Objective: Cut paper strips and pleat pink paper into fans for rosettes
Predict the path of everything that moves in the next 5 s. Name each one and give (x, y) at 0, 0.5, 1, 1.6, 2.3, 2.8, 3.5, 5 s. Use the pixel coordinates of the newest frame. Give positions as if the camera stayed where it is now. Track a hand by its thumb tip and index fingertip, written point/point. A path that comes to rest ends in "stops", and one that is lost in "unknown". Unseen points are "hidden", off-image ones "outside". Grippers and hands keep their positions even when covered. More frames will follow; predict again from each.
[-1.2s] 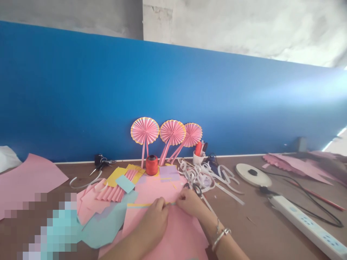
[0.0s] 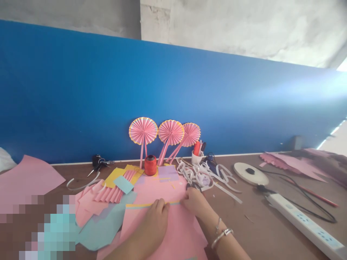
pink paper sheet with yellow and blue edge strips: (160, 230) (160, 226) (159, 223) (160, 216) (149, 212) (148, 208) (150, 197) (151, 198)
left hand: (163, 220)/(172, 209) (157, 204)/(160, 197) (155, 202)/(160, 200) (154, 197)/(155, 198) (145, 193)/(150, 191) (156, 236)/(156, 220) (130, 224)/(144, 224) (132, 225)/(134, 232)
right hand: (187, 204)/(189, 206) (181, 191)/(179, 194) (178, 193)/(176, 197) (183, 182)/(179, 185) (176, 190)/(162, 186) (164, 211)/(162, 217) (173, 214)/(166, 216) (179, 216)/(176, 219)

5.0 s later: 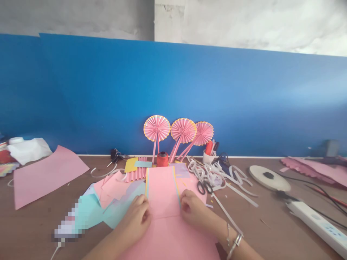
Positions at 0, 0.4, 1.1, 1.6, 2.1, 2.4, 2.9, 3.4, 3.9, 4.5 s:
pink paper sheet with yellow and blue edge strips: (163, 191) (162, 190) (162, 191) (162, 191) (152, 192) (131, 180) (165, 182) stops
left hand: (146, 214)/(147, 219) (151, 219)/(169, 216) (146, 217)/(148, 229) (136, 216)/(142, 225) (157, 206)/(154, 220) (145, 200)/(150, 196) (156, 203)/(160, 204) (148, 205)/(150, 211) stops
right hand: (190, 211)/(187, 214) (187, 214)/(176, 210) (187, 219)/(187, 226) (185, 215)/(184, 219) (175, 215)/(171, 222) (182, 208)/(173, 204) (179, 204)/(178, 210) (186, 206)/(182, 212) (175, 209)/(176, 195) (191, 193)/(188, 195)

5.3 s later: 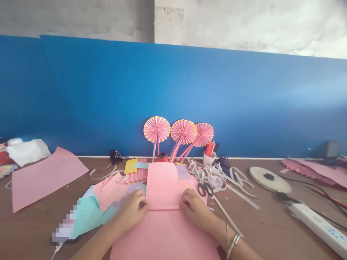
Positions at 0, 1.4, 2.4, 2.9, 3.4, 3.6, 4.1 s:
pink paper sheet with yellow and blue edge strips: (163, 186) (163, 186) (153, 177) (161, 192) (162, 191) stops
left hand: (146, 205)/(144, 211) (144, 210)/(155, 216) (149, 203)/(155, 203) (157, 213)/(165, 209) (151, 212)/(153, 218) (150, 212)/(152, 219) (147, 206)/(144, 211)
right hand: (185, 203)/(188, 210) (183, 211)/(178, 216) (178, 223)/(165, 221) (178, 213)/(176, 217) (187, 217)/(178, 212) (185, 211)/(178, 215) (187, 208)/(179, 209)

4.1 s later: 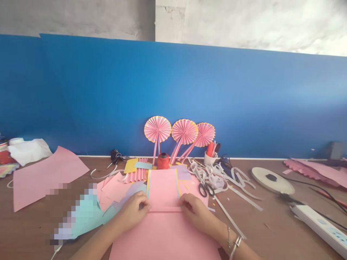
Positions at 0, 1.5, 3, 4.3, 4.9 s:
left hand: (147, 206)/(145, 211) (145, 209)/(144, 212) (148, 207)/(153, 213) (154, 214)/(157, 222) (151, 208)/(154, 214)
right hand: (188, 209)/(180, 209) (189, 211)/(182, 211) (185, 207)/(179, 209) (184, 214)/(181, 218) (189, 209)/(184, 211)

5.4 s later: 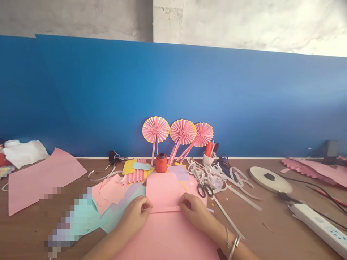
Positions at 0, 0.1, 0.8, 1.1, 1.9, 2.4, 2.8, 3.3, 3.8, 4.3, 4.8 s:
pink paper sheet with yellow and blue edge strips: (163, 192) (163, 192) (163, 192) (162, 192) (160, 191) (154, 178) (167, 194) (164, 194) stops
left hand: (147, 209)/(150, 212) (147, 209)/(150, 212) (146, 210)/(158, 208) (146, 215)/(164, 212) (154, 208)/(155, 219) (146, 204)/(156, 198) (153, 214)/(162, 214) (154, 216)/(160, 220) (150, 210)/(153, 218) (149, 208)/(151, 212) (148, 207)/(151, 212)
right hand: (186, 208)/(182, 208) (186, 208)/(181, 208) (187, 208)/(180, 206) (183, 210)/(172, 214) (182, 210)/(173, 212) (181, 226)/(170, 223) (179, 210)/(176, 216) (183, 210)/(179, 218) (188, 208)/(182, 211) (186, 206)/(183, 207) (185, 206)/(182, 203)

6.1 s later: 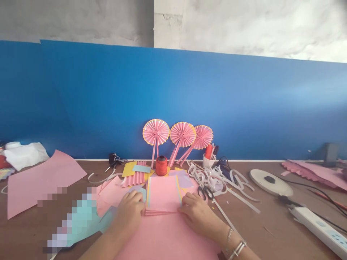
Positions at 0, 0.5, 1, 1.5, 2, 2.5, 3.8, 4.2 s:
pink paper sheet with yellow and blue edge strips: (163, 195) (161, 191) (163, 196) (163, 202) (163, 200) (162, 200) (161, 199) (166, 189)
left hand: (135, 208)/(142, 218) (157, 204)/(157, 217) (156, 210)/(164, 209) (150, 217)/(155, 223) (146, 211)/(150, 216) (148, 211)/(153, 216) (132, 212)/(139, 218) (148, 217)/(156, 221)
right hand: (187, 211)/(184, 217) (174, 219)/(168, 220) (176, 212)/(171, 213) (184, 215)/(177, 217) (184, 210)/(180, 212) (184, 212)/(180, 213) (186, 212)/(177, 215) (186, 199)/(180, 200)

